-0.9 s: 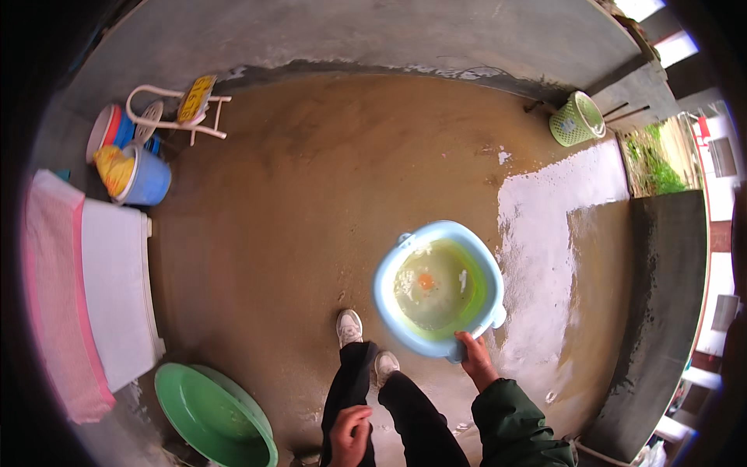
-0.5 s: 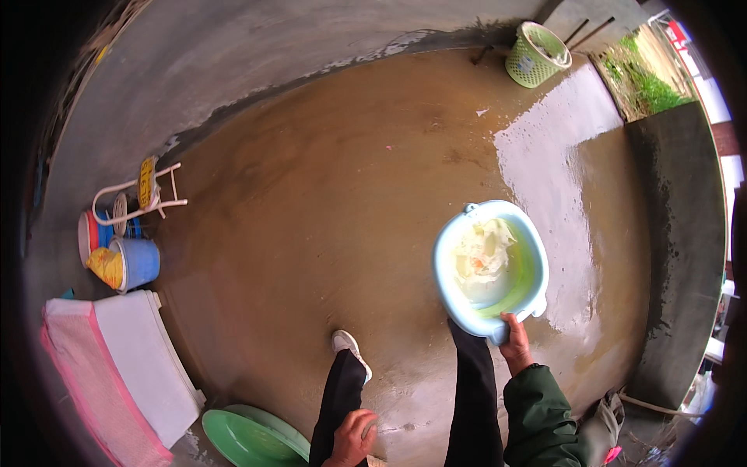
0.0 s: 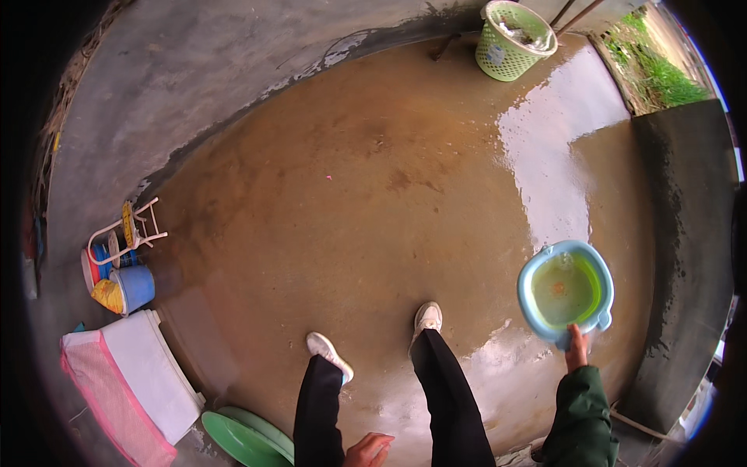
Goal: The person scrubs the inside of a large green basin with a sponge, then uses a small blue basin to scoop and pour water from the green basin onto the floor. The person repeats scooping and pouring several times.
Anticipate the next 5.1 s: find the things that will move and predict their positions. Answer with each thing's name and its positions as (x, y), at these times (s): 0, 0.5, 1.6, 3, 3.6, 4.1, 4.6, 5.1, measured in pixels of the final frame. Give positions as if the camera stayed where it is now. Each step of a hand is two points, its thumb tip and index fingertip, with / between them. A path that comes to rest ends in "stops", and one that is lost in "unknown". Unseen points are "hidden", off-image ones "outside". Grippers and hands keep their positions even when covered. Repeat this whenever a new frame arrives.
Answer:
small light blue basin: (565, 292) (445, 170) (562, 246) (288, 201) (357, 255) (223, 390) (208, 400) (175, 368)
left hand: (385, 448)/(385, 440) (399, 445)/(398, 434) (409, 431)/(406, 415) (331, 420)/(324, 401) (337, 452)/(321, 440) (254, 445)/(269, 437) (217, 422)/(222, 415) (177, 383)/(183, 378)
right hand: (570, 322)/(570, 319) (466, 199)/(465, 198) (572, 280)/(569, 277) (310, 209)/(318, 196) (376, 266)/(383, 259) (232, 396)/(233, 391) (180, 374)/(190, 371) (129, 283)/(132, 283)

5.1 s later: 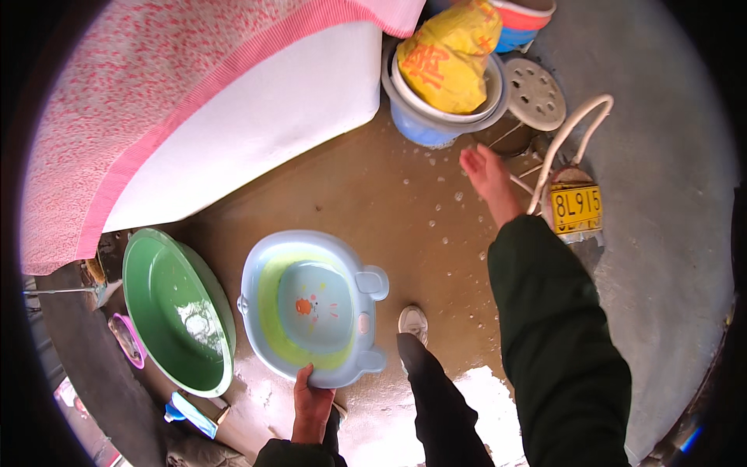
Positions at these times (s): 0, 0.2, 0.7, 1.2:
small light blue basin: (310, 307) (308, 305) (314, 320) (289, 343)
blue bucket stack with yellow bag: (445, 82) (445, 82) (446, 127) (376, 206)
left hand: (309, 367)/(314, 353) (308, 362)/(313, 349) (314, 377)/(320, 363) (295, 399)/(300, 382)
right hand: (481, 146)/(475, 147) (477, 121)/(472, 125) (484, 182)/(480, 182) (414, 261)/(410, 255)

